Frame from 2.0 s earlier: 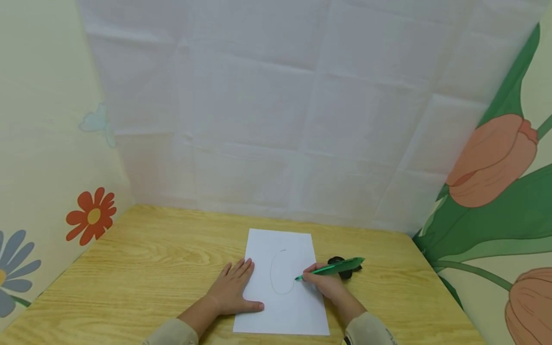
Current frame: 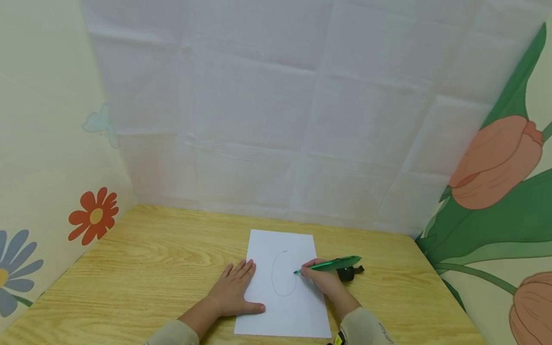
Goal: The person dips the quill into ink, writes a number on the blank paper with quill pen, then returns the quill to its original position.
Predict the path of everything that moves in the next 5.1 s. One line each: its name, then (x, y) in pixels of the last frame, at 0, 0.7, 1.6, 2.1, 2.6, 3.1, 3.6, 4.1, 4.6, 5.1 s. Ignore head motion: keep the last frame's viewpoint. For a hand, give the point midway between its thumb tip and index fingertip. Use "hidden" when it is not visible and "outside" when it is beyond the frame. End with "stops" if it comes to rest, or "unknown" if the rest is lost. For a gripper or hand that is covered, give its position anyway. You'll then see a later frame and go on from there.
green feather quill pen: (329, 265) (326, 262) (322, 260) (319, 259) (316, 258) (314, 257) (312, 256) (310, 256) stops
right hand: (292, 270) (290, 268) (286, 266) (284, 266) (282, 265) (280, 265) (277, 264) (276, 264) stops

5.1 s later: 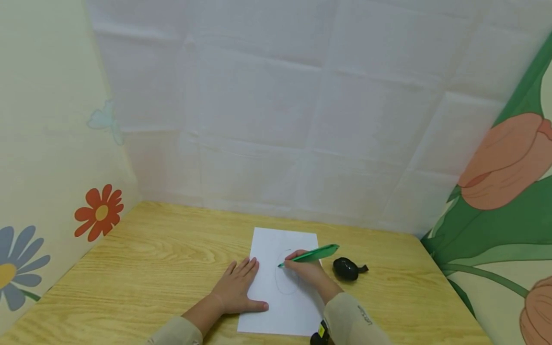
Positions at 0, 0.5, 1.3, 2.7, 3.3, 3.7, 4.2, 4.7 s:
green feather quill pen: (310, 256) (309, 256) (308, 256) (333, 264) (349, 268) (363, 272) (378, 276) (391, 285)
right hand: (276, 263) (274, 263) (274, 264) (293, 262) (307, 261) (320, 260) (336, 258) (352, 261)

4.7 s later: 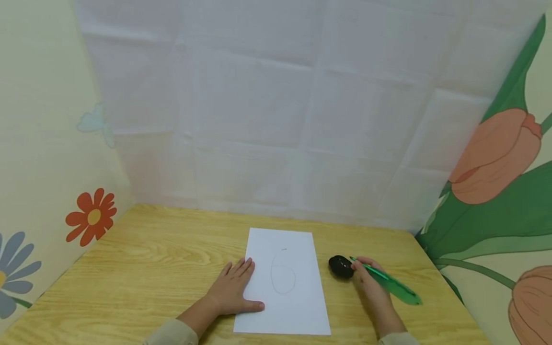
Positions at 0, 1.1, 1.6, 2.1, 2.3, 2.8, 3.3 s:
green feather quill pen: (385, 281) (371, 284) (369, 288) (368, 293) (367, 295) (368, 299) (368, 302)
right hand: (346, 258) (357, 261) (362, 261) (355, 263) (353, 264) (350, 270) (349, 272)

